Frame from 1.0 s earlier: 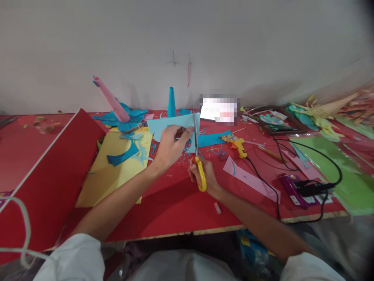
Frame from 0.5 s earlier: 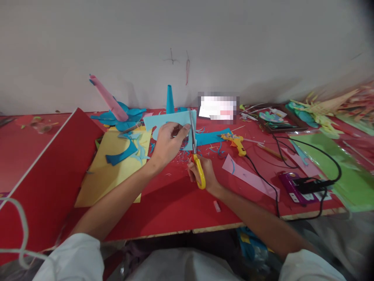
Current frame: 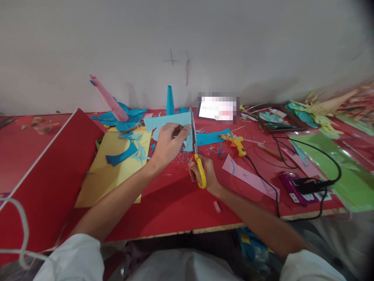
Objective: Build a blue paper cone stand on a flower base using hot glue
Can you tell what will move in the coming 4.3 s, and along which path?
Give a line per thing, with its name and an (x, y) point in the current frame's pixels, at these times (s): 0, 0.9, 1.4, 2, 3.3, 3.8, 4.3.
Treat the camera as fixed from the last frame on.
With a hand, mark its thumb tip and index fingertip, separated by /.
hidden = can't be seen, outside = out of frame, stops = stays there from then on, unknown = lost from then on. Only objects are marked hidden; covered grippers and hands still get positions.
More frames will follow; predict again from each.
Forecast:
scissors with yellow and red handles: (196, 154) (211, 152) (212, 153) (215, 152) (218, 151) (220, 146) hidden
light blue paper sheet: (169, 121) (183, 134) (184, 135) (184, 137) (189, 137) (176, 131) (135, 138)
left hand: (194, 123)/(182, 141) (206, 137)/(192, 150) unknown
right hand: (187, 159)/(191, 167) (196, 155)/(200, 161) (195, 158)/(201, 165) (198, 158)/(201, 165) (198, 155)/(203, 165) (204, 151)/(203, 160) unknown

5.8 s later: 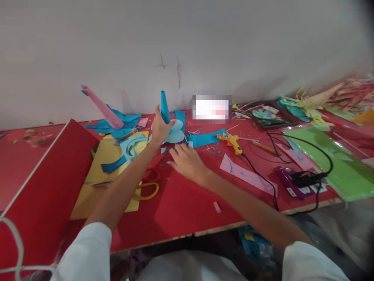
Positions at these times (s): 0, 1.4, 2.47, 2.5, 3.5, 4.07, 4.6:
blue paper cone on flower base: (167, 119) (176, 131) stops
light blue paper strip: hidden hidden hidden hidden (198, 139) (219, 132) (210, 136)
light blue paper strip: (191, 145) (195, 138) (187, 151) (187, 153) (195, 165) (207, 151) (207, 151)
left hand: (173, 121)/(160, 104) (176, 145)/(176, 137) (187, 156)/(186, 149) (187, 156)/(186, 151) (180, 150)/(180, 146) (157, 144)/(162, 142) (161, 138)/(152, 133)
right hand: (169, 162)/(171, 156) (195, 140)/(193, 138) (186, 152)/(188, 156) (187, 152)/(187, 155) (194, 144)/(196, 144) (216, 129)/(218, 136) (205, 135)/(208, 137)

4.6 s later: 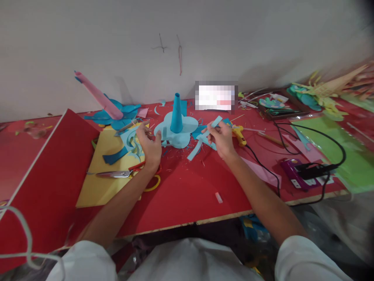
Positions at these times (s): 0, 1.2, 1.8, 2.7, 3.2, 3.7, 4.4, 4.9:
yellow hot glue gun: (238, 132) (238, 132) (238, 132) (231, 127) (234, 128) (233, 123) (237, 124) (248, 121)
light blue paper strip: (213, 126) (195, 145) (195, 141) (190, 141) (191, 141) (189, 139) (185, 155) (185, 155)
left hand: (161, 128)/(151, 123) (188, 151)/(187, 150) (186, 148)/(186, 149) (186, 146)/(181, 149) (186, 145)/(182, 148) (184, 143)/(180, 147) (181, 138)/(182, 142) (201, 142)/(198, 135)
right hand: (208, 125)/(210, 127) (193, 135)/(197, 138) (192, 139)/(196, 141) (232, 125)/(237, 131) (230, 133)/(239, 131) (225, 130)/(233, 128) (233, 130)/(239, 130) (243, 128)/(250, 128)

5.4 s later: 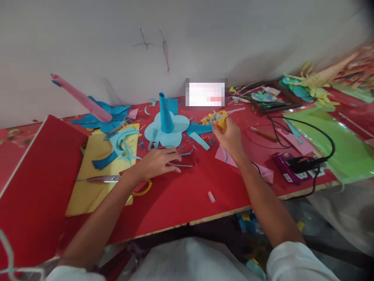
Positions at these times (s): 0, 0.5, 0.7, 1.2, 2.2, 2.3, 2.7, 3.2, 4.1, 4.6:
yellow hot glue gun: (217, 119) (209, 124) (207, 125) (203, 128) (202, 130) (201, 130) (202, 129) (201, 130) (196, 136) (196, 136)
light blue paper strip: (185, 155) (181, 156) (174, 147) (174, 147) (174, 147) (174, 147) (172, 146) (172, 146) (174, 147) (176, 154)
light blue paper strip: (183, 165) (183, 165) (183, 165) (183, 165) (181, 145) (181, 144) (178, 143) (174, 156) (174, 156) (178, 154)
left hand: (179, 167)/(180, 162) (173, 156)/(172, 159) (170, 151)/(168, 155) (169, 150)/(168, 154) (169, 150)/(167, 153) (168, 150)/(167, 152) (168, 149)/(166, 153) (169, 149)/(166, 154) (169, 151)/(168, 155) (170, 154)/(171, 156)
right hand: (213, 125)/(219, 126) (205, 129)/(211, 129) (202, 132)/(209, 130) (202, 137)/(208, 132) (202, 137)/(207, 134) (201, 137)/(207, 134) (202, 137)/(208, 133) (201, 138)/(206, 134) (200, 141)/(201, 137) (200, 141)/(200, 137)

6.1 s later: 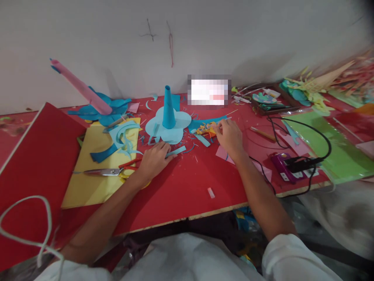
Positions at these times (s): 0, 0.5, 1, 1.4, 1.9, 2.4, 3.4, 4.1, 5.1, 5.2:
right hand: (214, 125)/(216, 128) (188, 143)/(189, 141) (179, 152)/(184, 151) (181, 150)/(185, 151) (183, 147)/(186, 149) (196, 134)/(200, 146) (181, 149)/(184, 148) (195, 135)/(195, 139) (188, 141)/(188, 146) (193, 136)/(193, 141)

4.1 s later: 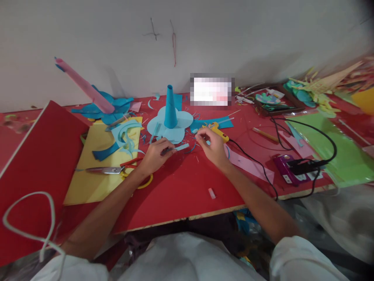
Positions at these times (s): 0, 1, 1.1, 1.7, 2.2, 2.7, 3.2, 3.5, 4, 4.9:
light blue paper strip: (183, 147) (184, 145) (185, 146) (184, 146) (186, 142) (186, 141) (186, 141) (185, 143) (187, 143) (189, 136)
right hand: (196, 135)/(196, 139) (189, 141)/(189, 146) (194, 136)/(194, 141) (185, 146)/(187, 149) (189, 140)/(193, 144) (190, 139)/(194, 142) (192, 138)/(195, 143) (192, 138)/(193, 141) (193, 137)/(195, 141) (208, 129)/(209, 142)

